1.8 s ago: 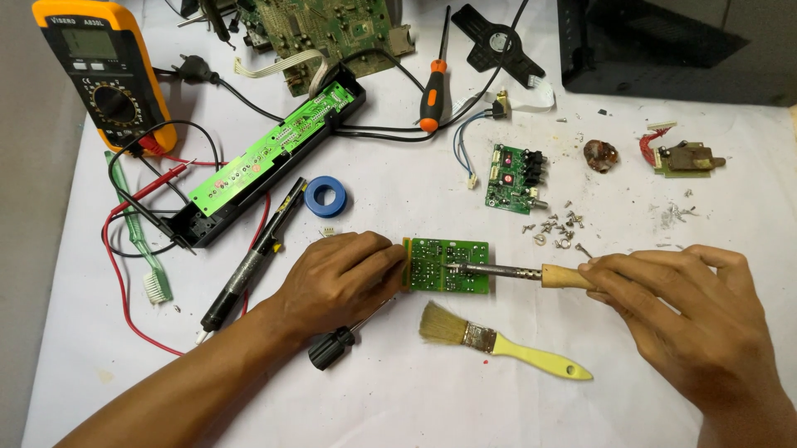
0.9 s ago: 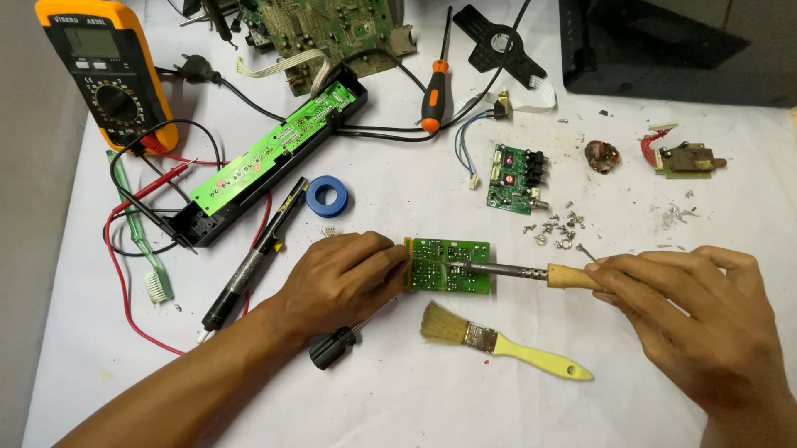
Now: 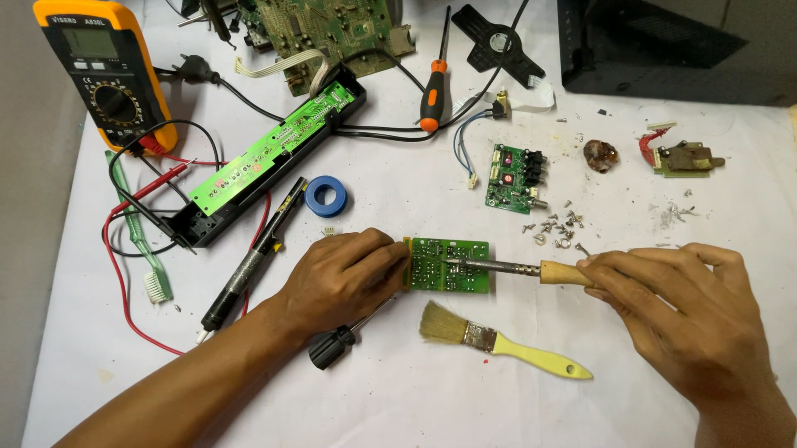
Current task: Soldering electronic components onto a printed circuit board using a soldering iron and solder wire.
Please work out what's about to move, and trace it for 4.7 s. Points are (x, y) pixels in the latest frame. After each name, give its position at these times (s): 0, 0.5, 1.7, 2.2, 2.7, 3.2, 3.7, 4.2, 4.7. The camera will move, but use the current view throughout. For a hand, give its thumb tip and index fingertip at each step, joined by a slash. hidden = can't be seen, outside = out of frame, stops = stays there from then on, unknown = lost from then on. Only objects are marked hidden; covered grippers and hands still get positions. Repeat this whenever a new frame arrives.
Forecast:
left hand: (408, 259)/(405, 249) (409, 260)/(407, 249) (404, 256)/(403, 243) (405, 255)/(402, 244) (406, 256)/(402, 244) (407, 256)/(405, 244) (397, 243)/(393, 237) (398, 248)/(397, 238) (400, 251)/(400, 239)
right hand: (593, 277)/(591, 270) (592, 280)/(590, 268) (590, 274)/(587, 265) (585, 277)/(582, 266) (585, 277)/(582, 265) (586, 277)/(582, 263) (593, 271)/(597, 262) (579, 272)/(577, 259) (576, 273)/(574, 259)

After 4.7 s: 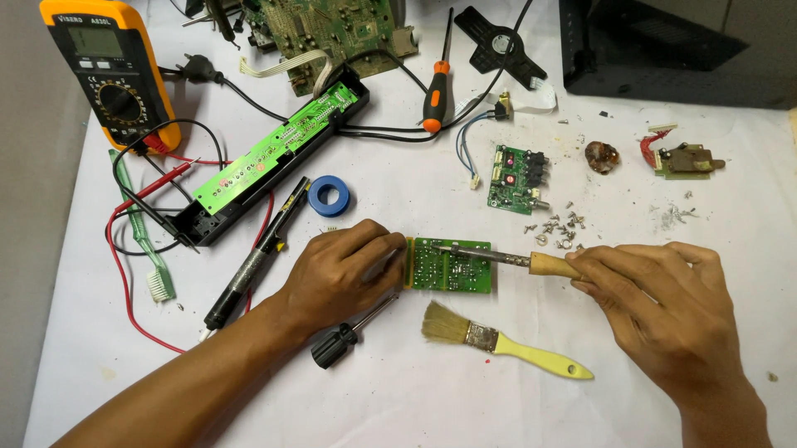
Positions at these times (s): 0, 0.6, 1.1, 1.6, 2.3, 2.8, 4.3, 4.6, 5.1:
soldering iron with wooden handle: (530, 263) (530, 262) (530, 263) (533, 263) (532, 262) (531, 264) (545, 257) (540, 259) (545, 254)
right hand: (578, 273)/(576, 259) (579, 277)/(575, 263) (578, 277)/(576, 263) (581, 275)/(580, 260) (581, 275)/(579, 262) (577, 275)/(578, 262) (594, 269)/(595, 256) (589, 272)/(587, 258) (595, 267)/(595, 252)

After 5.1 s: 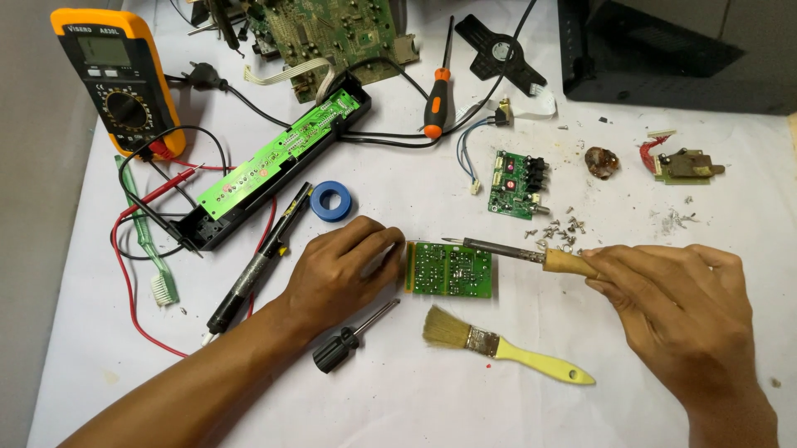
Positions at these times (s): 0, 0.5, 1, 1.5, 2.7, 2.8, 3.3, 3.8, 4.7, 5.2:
soldering iron with wooden handle: (545, 259) (594, 236) (555, 256) (526, 262) (519, 265) stops
left hand: (404, 244)/(400, 237) (395, 241)/(398, 230) (384, 237)/(379, 232) (388, 239)/(386, 235) stops
right hand: (595, 271)/(595, 257) (649, 251)/(636, 233) (609, 267)/(597, 254) (579, 268)/(561, 257) (566, 276)/(555, 260) stops

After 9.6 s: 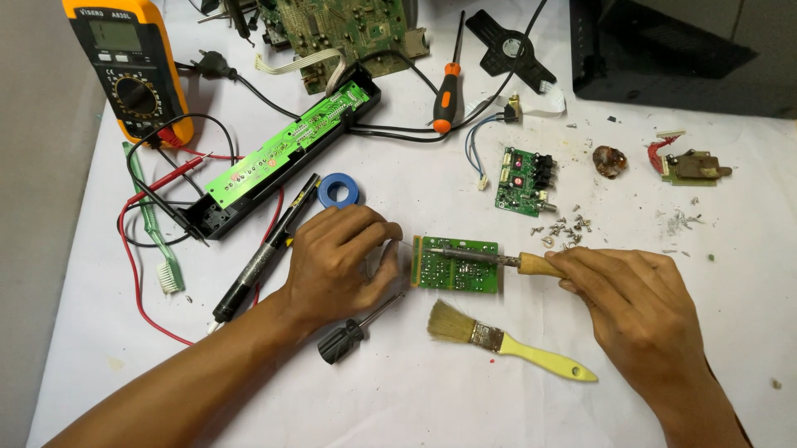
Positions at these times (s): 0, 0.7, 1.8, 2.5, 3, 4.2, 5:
right hand: (568, 274)/(555, 255) (574, 271)/(561, 252) (574, 273)/(562, 256) (574, 273)/(562, 254) (582, 271)/(571, 253) (577, 274)/(561, 259) (575, 275)/(563, 259)

